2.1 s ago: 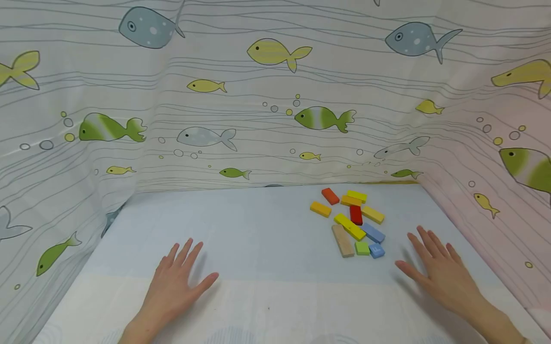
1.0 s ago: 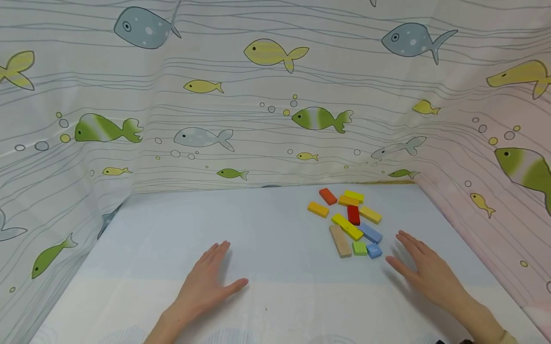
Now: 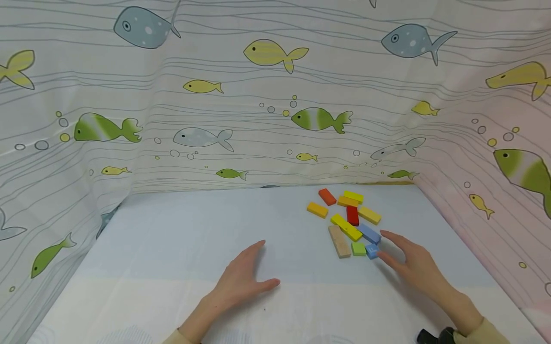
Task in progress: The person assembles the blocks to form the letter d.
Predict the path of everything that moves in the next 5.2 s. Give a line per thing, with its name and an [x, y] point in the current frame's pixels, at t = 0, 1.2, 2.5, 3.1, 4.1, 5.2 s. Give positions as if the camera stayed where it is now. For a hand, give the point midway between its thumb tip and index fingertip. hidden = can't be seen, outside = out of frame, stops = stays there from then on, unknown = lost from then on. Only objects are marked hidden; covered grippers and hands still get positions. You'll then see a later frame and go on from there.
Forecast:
long plain wooden block: [339, 241] [339, 241] [339, 241] [337, 244] [311, 274] [293, 296]
left hand: [265, 262] [313, 258] [334, 244] [331, 244] [304, 274] [284, 295]
right hand: [376, 245] [361, 230] [352, 229] [347, 228] [337, 224] [336, 224]

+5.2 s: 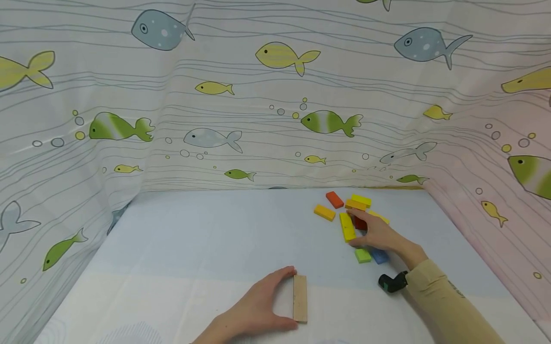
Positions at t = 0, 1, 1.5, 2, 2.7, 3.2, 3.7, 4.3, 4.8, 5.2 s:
long plain wooden block: [300, 298] [310, 302] [317, 301] [325, 302] [331, 299] [331, 299] [331, 298] hidden hidden hidden
long yellow block: [348, 227] [344, 236] [338, 240] [332, 244] [329, 249] [327, 253] stops
left hand: [292, 297] [302, 301] [309, 302] [317, 301] [322, 299] stops
right hand: [343, 227] [339, 236] [332, 241] [327, 246] [323, 251] [323, 255] stops

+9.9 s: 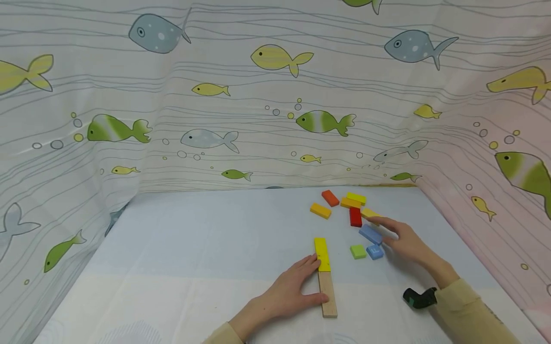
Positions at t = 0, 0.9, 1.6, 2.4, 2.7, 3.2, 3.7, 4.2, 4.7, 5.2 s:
long blue block: [371, 235] [371, 235] [369, 235] [371, 232] [364, 229] [347, 227] [333, 226] [324, 226] stops
right hand: [371, 230] [369, 235] [366, 235] [368, 232] [360, 229] [343, 227] [329, 226] [320, 226] [317, 226] [315, 227]

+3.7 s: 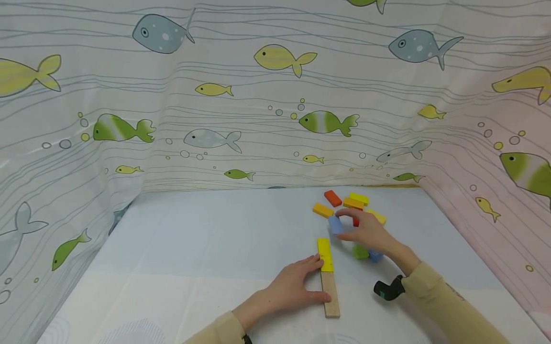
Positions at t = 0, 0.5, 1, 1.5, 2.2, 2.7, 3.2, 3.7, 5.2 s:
long blue block: [336, 226] [326, 227] [324, 227] stops
right hand: [331, 226] [322, 226] [319, 226] [318, 227] [317, 229] [317, 229] [317, 229] [317, 228] [326, 208]

